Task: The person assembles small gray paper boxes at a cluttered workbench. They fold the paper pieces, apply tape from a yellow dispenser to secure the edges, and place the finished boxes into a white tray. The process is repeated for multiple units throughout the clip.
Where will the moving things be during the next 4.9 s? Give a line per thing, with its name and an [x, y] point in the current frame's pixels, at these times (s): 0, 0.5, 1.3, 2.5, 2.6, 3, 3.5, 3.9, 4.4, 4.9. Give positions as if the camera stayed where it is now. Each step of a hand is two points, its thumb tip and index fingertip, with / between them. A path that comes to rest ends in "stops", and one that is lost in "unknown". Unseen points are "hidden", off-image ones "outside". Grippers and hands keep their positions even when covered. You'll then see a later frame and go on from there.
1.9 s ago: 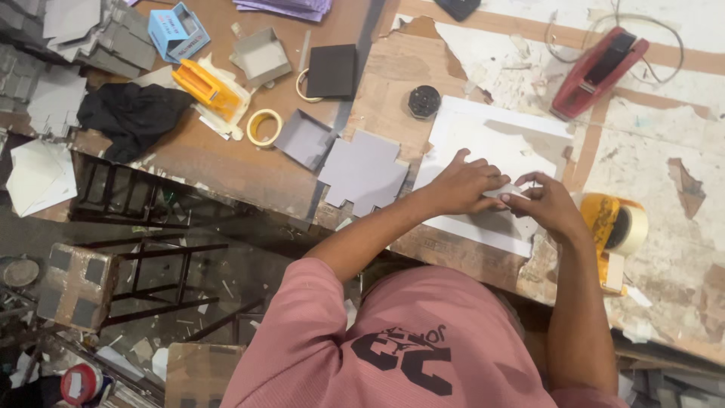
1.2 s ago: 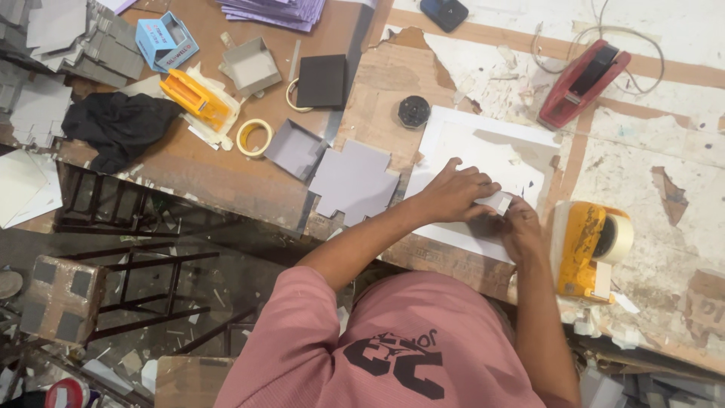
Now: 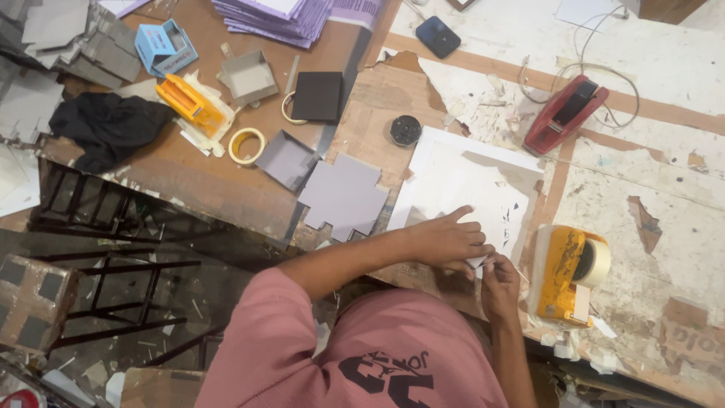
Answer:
gray paper box: [473, 262] [470, 258] [460, 251] [464, 250] [470, 247] stops
strip of masking tape: hidden hidden hidden hidden hidden [575, 299] [566, 316] [561, 318] [563, 319] [575, 345]
left hand: [470, 278]/[487, 249] [464, 274]/[487, 247] [458, 262]/[473, 239] [465, 265]/[477, 239] stops
right hand: [489, 265]/[485, 260] [479, 260]/[475, 250] [471, 254]/[465, 244] [474, 258]/[483, 243] [521, 270]/[536, 262] [574, 313]/[581, 318] [568, 330]/[586, 348] [558, 333]/[577, 353] [561, 330]/[575, 350] [581, 354]/[604, 374]

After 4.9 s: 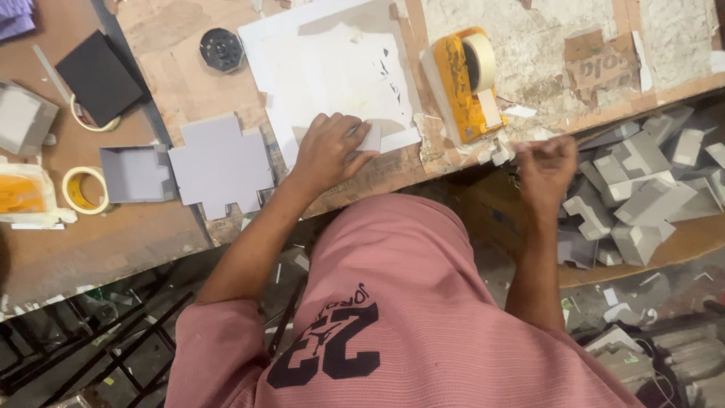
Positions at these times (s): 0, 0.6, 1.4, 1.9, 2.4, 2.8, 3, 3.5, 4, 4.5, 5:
gray paper box: [367, 137] [366, 139] [367, 138] [368, 142] [369, 141] [363, 146] [363, 142] [351, 112] [337, 132] [354, 133] [352, 135]
strip of masking tape: [512, 143] [378, 114] [377, 119] [381, 132] [380, 134] hidden hidden hidden hidden hidden hidden
left hand: [375, 155]/[367, 124] [374, 156]/[365, 121] [377, 157]/[371, 126] [377, 157]/[371, 127] [377, 159]/[372, 129] [379, 161]/[367, 99] [378, 163]/[366, 103] [368, 161]/[374, 151] [367, 169]/[360, 149] [348, 149]/[354, 118] [352, 149]/[355, 117]
right hand: [520, 147]/[546, 150] [378, 129]/[389, 100] [376, 130]/[391, 91] [384, 134]/[390, 109] [381, 135]/[391, 116] [371, 132]/[374, 129] [377, 136]/[371, 133] [391, 109]/[390, 86] [370, 136]/[359, 120] [366, 146]/[366, 129] [361, 147]/[360, 127]

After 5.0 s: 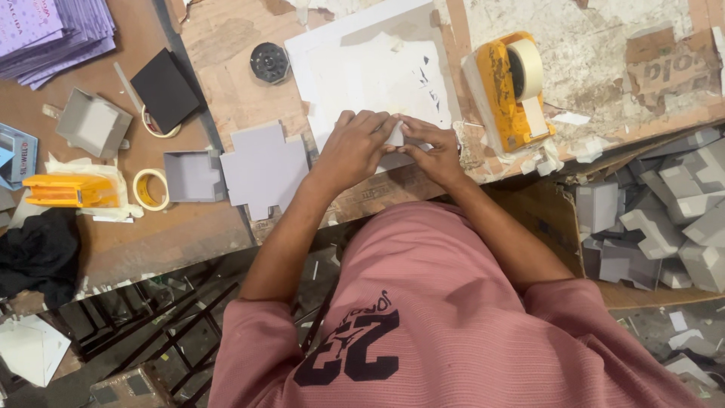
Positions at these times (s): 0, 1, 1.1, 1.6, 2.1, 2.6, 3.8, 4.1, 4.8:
strip of masking tape: hidden hidden hidden [542, 108] [539, 133] [533, 151] [395, 127] hidden hidden
left hand: [391, 150]/[394, 119] [395, 151]/[399, 119] [397, 150]/[399, 119] [394, 150]/[396, 118] [393, 150]/[396, 120] [393, 149]/[397, 119] [393, 148]/[387, 92] [390, 149]/[392, 103] [404, 118]/[368, 123]
right hand: [401, 148]/[401, 128] [425, 147]/[425, 126] [454, 130]/[459, 112] [546, 111]/[545, 112] [542, 143]/[567, 149] [538, 150]/[565, 141] [393, 127]/[400, 125] [402, 137]/[410, 137] [409, 165]/[408, 157]

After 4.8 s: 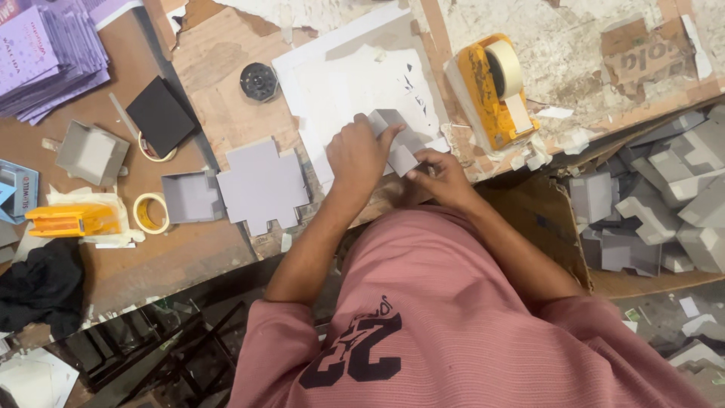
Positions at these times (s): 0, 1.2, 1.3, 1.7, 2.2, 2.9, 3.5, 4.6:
gray paper box: [397, 142] [409, 165] [411, 165] [411, 164] [413, 164] [413, 163] [407, 162] [404, 163]
strip of masking tape: hidden hidden hidden [519, 106] [523, 131] [440, 152] [425, 155] hidden
left hand: [400, 130]/[366, 137] [410, 186]/[416, 150] [412, 184]/[416, 149] [413, 183]/[417, 148] [414, 182]/[417, 147] [415, 182]/[417, 147] [410, 180]/[413, 146] [407, 185]/[412, 151]
right hand: [409, 174]/[408, 167] [422, 170]/[418, 155] [459, 155]/[461, 141] [521, 118]/[522, 120] [530, 144]/[550, 145] [440, 161]/[452, 149] [420, 167]/[434, 160] [414, 170]/[413, 158]

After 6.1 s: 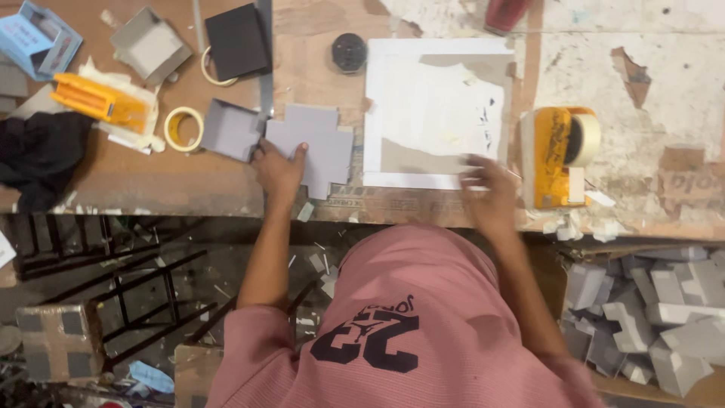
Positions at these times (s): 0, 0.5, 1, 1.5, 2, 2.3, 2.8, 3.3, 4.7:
gray paper box blank: [309, 148] [307, 147] [397, 143] [460, 131] [479, 134] [480, 136] [480, 136] [489, 138] [470, 139]
left hand: [306, 146]/[259, 139] [282, 140]/[262, 139] [361, 152]/[358, 138] [423, 128]/[436, 101] [462, 159]/[481, 125] [463, 150]/[486, 130] [464, 148]/[485, 130] [460, 146]/[488, 131] [458, 154]/[474, 134]
right hand: [464, 183]/[468, 163] [339, 171]/[348, 151] [437, 142]/[446, 114] [485, 132]/[495, 114] [472, 151]/[481, 121] [474, 156]/[478, 119] [471, 156]/[477, 122] [511, 168]/[527, 145] [581, 222]/[596, 227]

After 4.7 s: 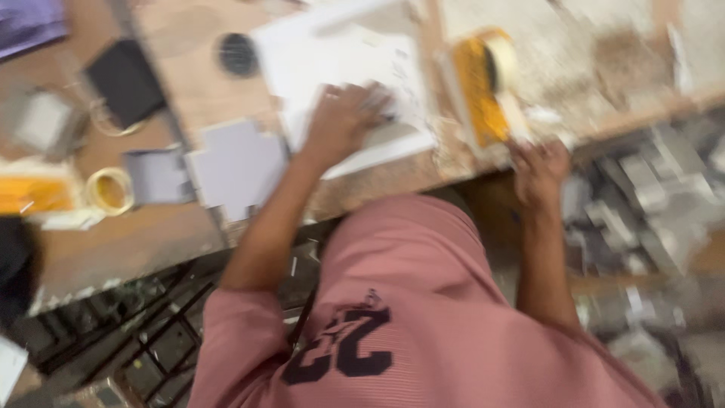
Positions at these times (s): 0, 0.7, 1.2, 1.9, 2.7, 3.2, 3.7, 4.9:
gray paper box blank: [377, 107] [386, 105] [384, 105] [386, 107] [387, 108] [375, 127] [381, 139] [389, 135]
strip of masking tape: [515, 122] [510, 149] [457, 117] [398, 98] [394, 104] hidden hidden hidden
left hand: [379, 123]/[387, 97] [382, 119]/[393, 94] [386, 122]/[390, 97] [384, 122]/[387, 88] [386, 124]/[387, 87] [381, 118]/[377, 81] [390, 126]/[390, 94] [392, 156]/[399, 119]
right hand: [524, 146]/[540, 147] [523, 145]/[537, 157] [463, 116]/[478, 103] [402, 98]/[413, 81] [395, 98]/[397, 101] [385, 148]/[392, 132] [388, 153]/[386, 150] [397, 134]/[391, 132]

